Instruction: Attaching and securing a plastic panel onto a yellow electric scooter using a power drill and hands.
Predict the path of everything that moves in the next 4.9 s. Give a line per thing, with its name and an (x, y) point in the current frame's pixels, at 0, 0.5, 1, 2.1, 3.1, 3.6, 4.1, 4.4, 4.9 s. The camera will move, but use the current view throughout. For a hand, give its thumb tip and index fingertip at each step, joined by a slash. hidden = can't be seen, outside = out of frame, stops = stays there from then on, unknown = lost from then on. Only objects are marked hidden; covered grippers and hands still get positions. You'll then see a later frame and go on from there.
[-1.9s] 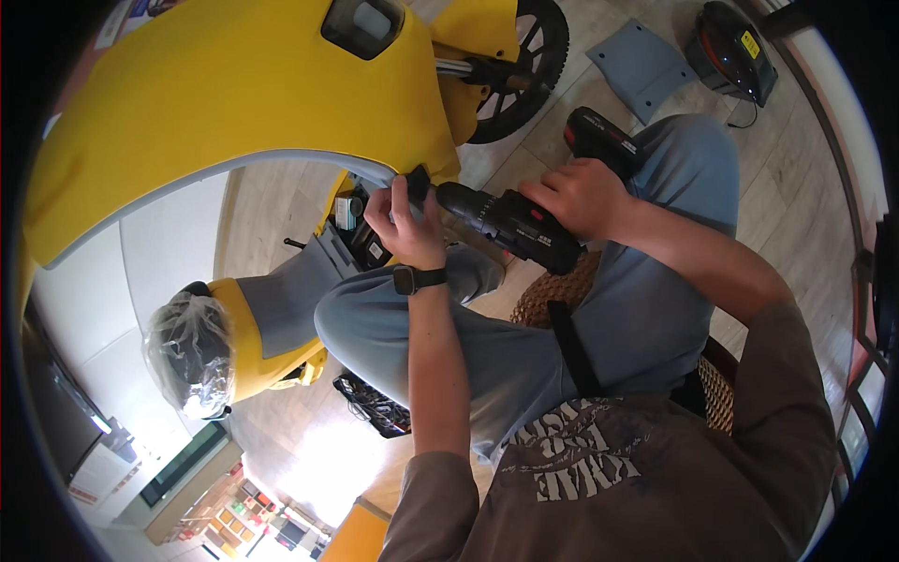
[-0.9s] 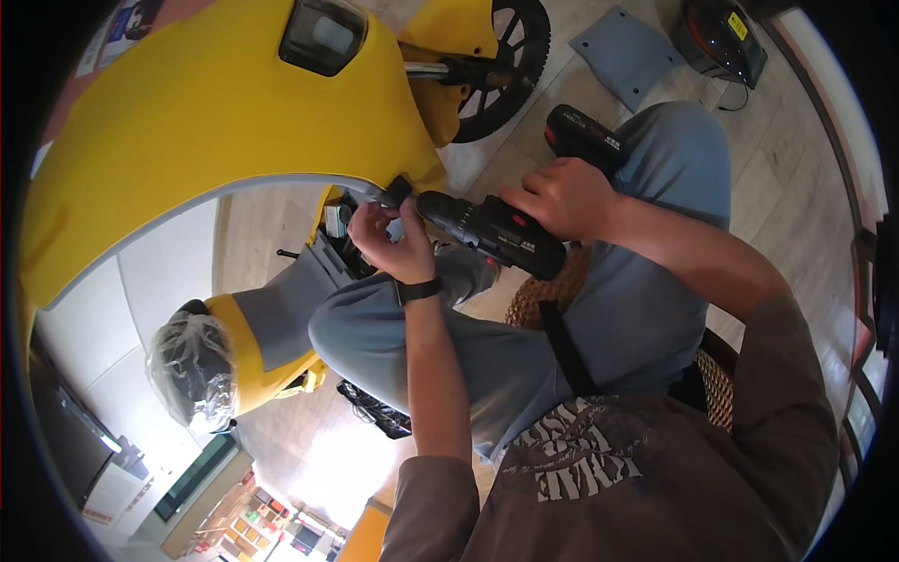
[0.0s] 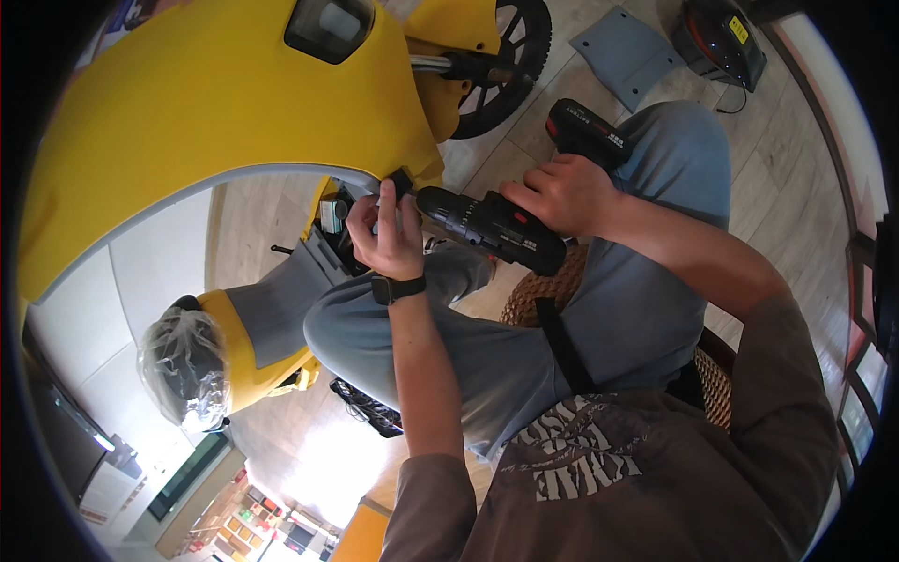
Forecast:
black and red cordless drill: (518, 223) (517, 222) (517, 219) (517, 214) (541, 217) (656, 103) (647, 106) (548, 146) (528, 107)
left hand: (399, 199)/(383, 181) (399, 198)/(383, 178) (400, 196)/(384, 176) (400, 196)/(382, 176) (405, 194)/(368, 184) (412, 194)/(388, 194) (430, 187)/(350, 182) (415, 136)/(296, 129) (411, 135)/(291, 131)
right hand: (526, 205)/(512, 191) (527, 205)/(510, 191) (525, 202)/(507, 189) (527, 196)/(510, 184) (561, 196)/(536, 184) (625, 101)/(629, 67) (730, 51)/(694, 13) (655, 37)/(608, 6) (598, 11)/outside

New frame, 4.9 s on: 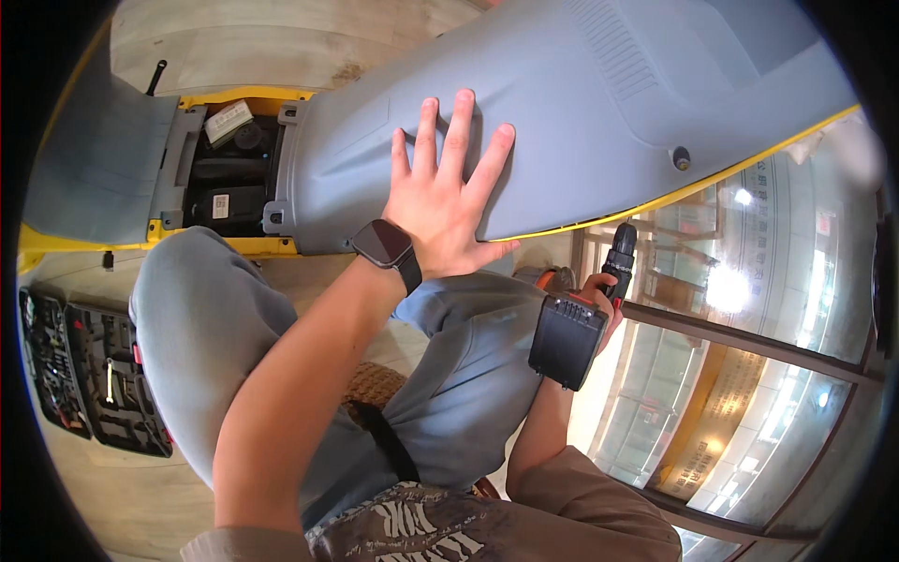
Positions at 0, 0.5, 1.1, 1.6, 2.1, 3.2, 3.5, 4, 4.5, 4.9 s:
black and red cordless drill: (584, 319) (583, 322) (618, 339) (473, 344) (401, 343) (411, 357) stops
left hand: (498, 239)/(502, 126) (558, 236)/(548, 99) (573, 225)/(554, 89) (600, 211)/(594, 75) (520, 242)/(508, 187) (512, 197)/(510, 74) (512, 194)/(508, 87) (511, 195)/(507, 92) (522, 201)/(520, 73) (538, 214)/(514, 72)
right hand: (621, 308)/(616, 282) (624, 316)/(621, 288) (648, 342)/(649, 320) (445, 342)/(464, 331) (378, 349)/(404, 333) (484, 177)/(460, 169) (489, 160)/(465, 136) (491, 191)/(448, 175) (492, 210)/(512, 188) (458, 234)/(514, 191)

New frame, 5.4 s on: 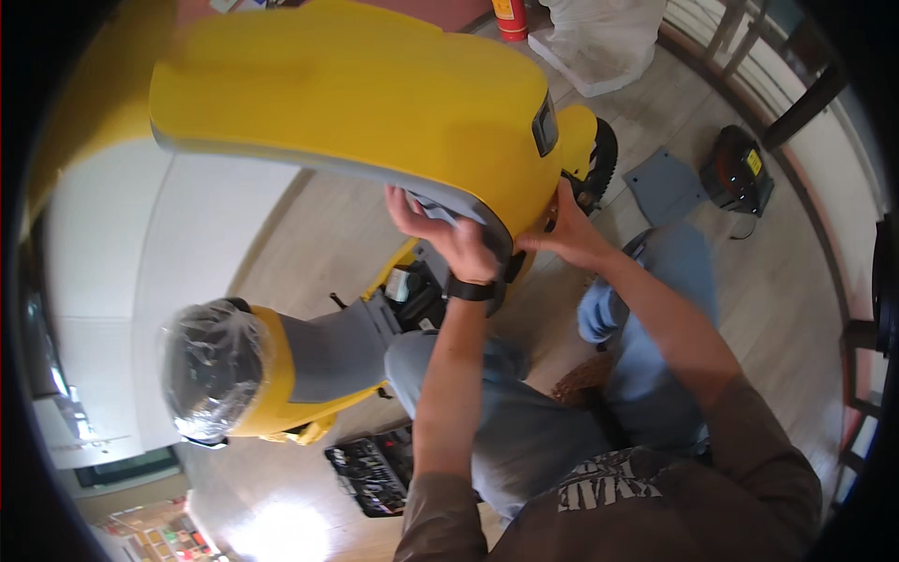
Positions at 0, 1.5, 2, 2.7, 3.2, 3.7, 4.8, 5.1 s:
left hand: (477, 219)/(382, 190) (466, 185)/(405, 181) (477, 183)/(409, 180) (467, 188)/(410, 181) (475, 268)/(469, 261) (555, 245)/(492, 255) (515, 249)/(500, 242) (508, 256)/(503, 243)
right hand: (518, 241)/(535, 181) (522, 292)/(503, 264) (524, 286)/(509, 262) (512, 248)/(491, 191) (492, 213)/(493, 167) (607, 215)/(587, 196) (607, 235)/(602, 210) (603, 235)/(599, 208)

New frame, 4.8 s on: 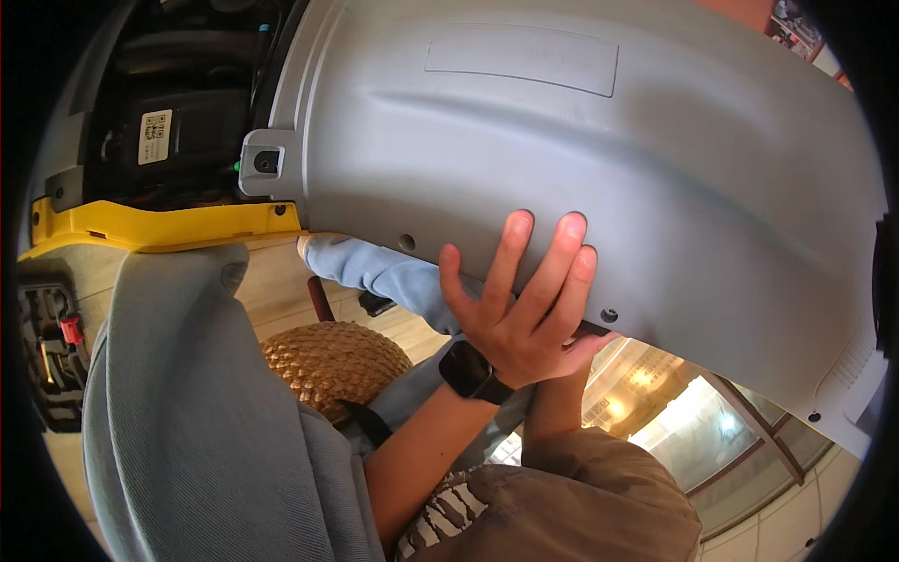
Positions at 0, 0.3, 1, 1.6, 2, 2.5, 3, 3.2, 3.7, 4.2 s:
left hand: (616, 322)/(584, 251) (614, 329)/(583, 257) (416, 245)/(350, 223) (253, 234)/(267, 222) (308, 86)/(280, 86) (273, 100)/(259, 100) (272, 103)/(257, 105) (271, 103)/(256, 108) (276, 92)/(243, 100) (278, 99)/(244, 93)
right hand: (591, 332)/(575, 274) (591, 330)/(574, 268) (621, 302)/(591, 225) (630, 311)/(614, 221) (647, 318)/(628, 217) (645, 318)/(634, 224) (647, 321)/(630, 223) (642, 325)/(628, 223) (619, 314)/(630, 221) (615, 296)/(623, 229)

